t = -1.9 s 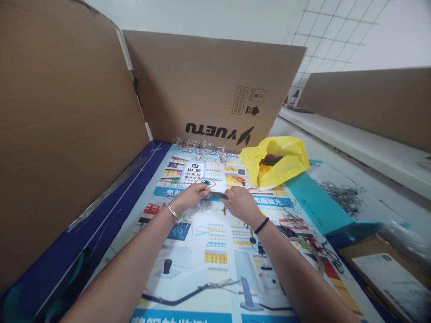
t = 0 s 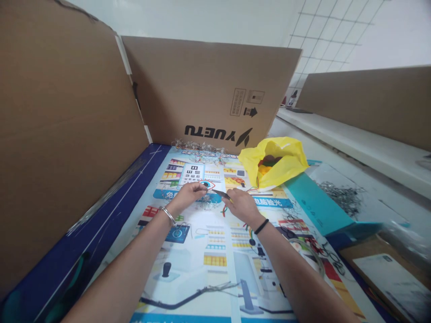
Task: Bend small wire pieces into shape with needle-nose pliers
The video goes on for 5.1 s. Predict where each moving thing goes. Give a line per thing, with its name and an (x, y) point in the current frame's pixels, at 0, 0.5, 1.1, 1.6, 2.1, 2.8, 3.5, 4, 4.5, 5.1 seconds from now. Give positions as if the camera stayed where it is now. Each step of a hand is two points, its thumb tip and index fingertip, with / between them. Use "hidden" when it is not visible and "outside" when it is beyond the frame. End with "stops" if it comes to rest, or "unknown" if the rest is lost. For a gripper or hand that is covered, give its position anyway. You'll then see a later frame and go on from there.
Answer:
needle-nose pliers: (225, 196) (226, 196) (225, 196) (225, 198) (223, 194) (222, 195) (225, 193) (223, 216) (213, 228) (221, 221)
right hand: (224, 199)/(229, 198) (224, 198)/(229, 198) (223, 199)/(228, 199) (223, 200)/(228, 199) (222, 197)/(226, 197) (221, 197)/(227, 197) (224, 196)/(229, 196) (224, 221)/(229, 217) (222, 224)/(222, 227) (224, 225)/(228, 223)

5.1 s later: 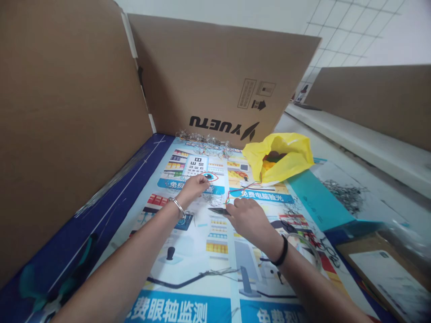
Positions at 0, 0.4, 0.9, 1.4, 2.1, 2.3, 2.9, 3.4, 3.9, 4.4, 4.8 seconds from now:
needle-nose pliers: (224, 212) (232, 202) (240, 196) (240, 198) (242, 198) (243, 198) (237, 198) stops
small silver wire piece: (210, 183) (213, 183) (229, 188) (228, 187) (227, 186) (224, 181) (224, 187) stops
left hand: (211, 185)/(208, 187) (211, 183)/(210, 186) (229, 185)/(226, 190) (227, 186)/(224, 190) (226, 184)/(222, 191) (224, 180)/(221, 186) (222, 183)/(221, 187) (223, 184)/(222, 189) stops
right hand: (227, 216)/(231, 214) (232, 206)/(237, 204) (240, 199)/(245, 199) (239, 200)/(245, 200) (248, 199)/(249, 193) (247, 199)/(249, 197) (240, 202)/(245, 202) stops

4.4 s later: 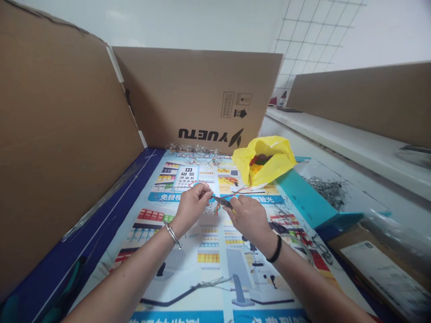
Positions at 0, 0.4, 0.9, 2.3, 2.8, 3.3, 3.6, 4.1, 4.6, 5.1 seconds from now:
small silver wire piece: (213, 195) (212, 195) (213, 197) (209, 198) (210, 198) (210, 198) (210, 198) (209, 201) (209, 204) (209, 205)
right hand: (226, 207)/(233, 206) (225, 207)/(232, 208) (227, 207)/(235, 208) (223, 212)/(227, 211) (224, 211)/(230, 210) (222, 213)/(227, 211) (220, 214)/(224, 212) (230, 208)/(233, 204) stops

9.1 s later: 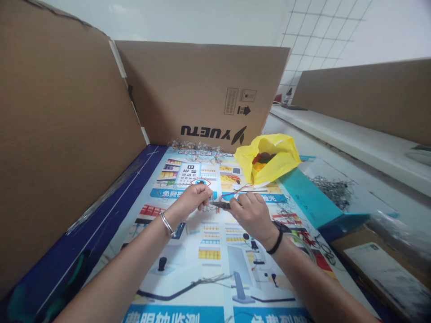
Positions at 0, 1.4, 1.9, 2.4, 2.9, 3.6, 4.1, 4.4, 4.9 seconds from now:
small silver wire piece: (211, 200) (212, 198) (214, 197) (214, 197) (214, 195) (214, 192) (214, 192) (213, 192) (210, 188)
left hand: (213, 192)/(209, 199) (213, 190)/(213, 198) (212, 191)/(214, 195) (213, 190)/(215, 197) (213, 188)/(215, 194) (211, 187)/(214, 192) (210, 185)/(213, 190) (212, 187)/(213, 192) (208, 188)/(211, 193)

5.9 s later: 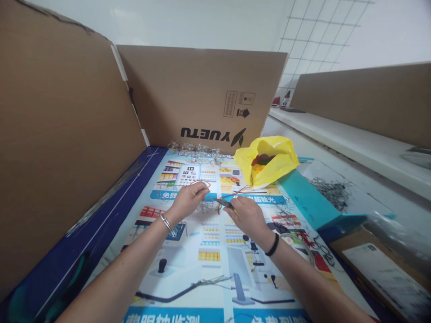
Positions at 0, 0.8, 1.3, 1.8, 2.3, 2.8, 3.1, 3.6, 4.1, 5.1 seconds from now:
needle-nose pliers: (228, 205) (228, 203) (228, 206) (229, 205) (230, 202) (230, 203) (229, 204) (228, 206) (226, 206) (219, 196)
left hand: (208, 191)/(207, 197) (211, 194)/(215, 196) (211, 194)/(211, 201) (210, 195)/(212, 196) (210, 195)/(214, 194) (212, 194)/(211, 196) (212, 193)/(210, 195) (212, 196)/(210, 193) (215, 199)/(211, 195) (203, 197)/(202, 193)
right hand: (225, 208)/(231, 207) (226, 207)/(230, 208) (224, 208)/(229, 213) (224, 207)/(230, 212) (226, 205)/(229, 210) (226, 205)/(230, 212) (225, 207)/(227, 213) (224, 208)/(229, 216) (223, 209)/(227, 216) (217, 199)/(223, 200)

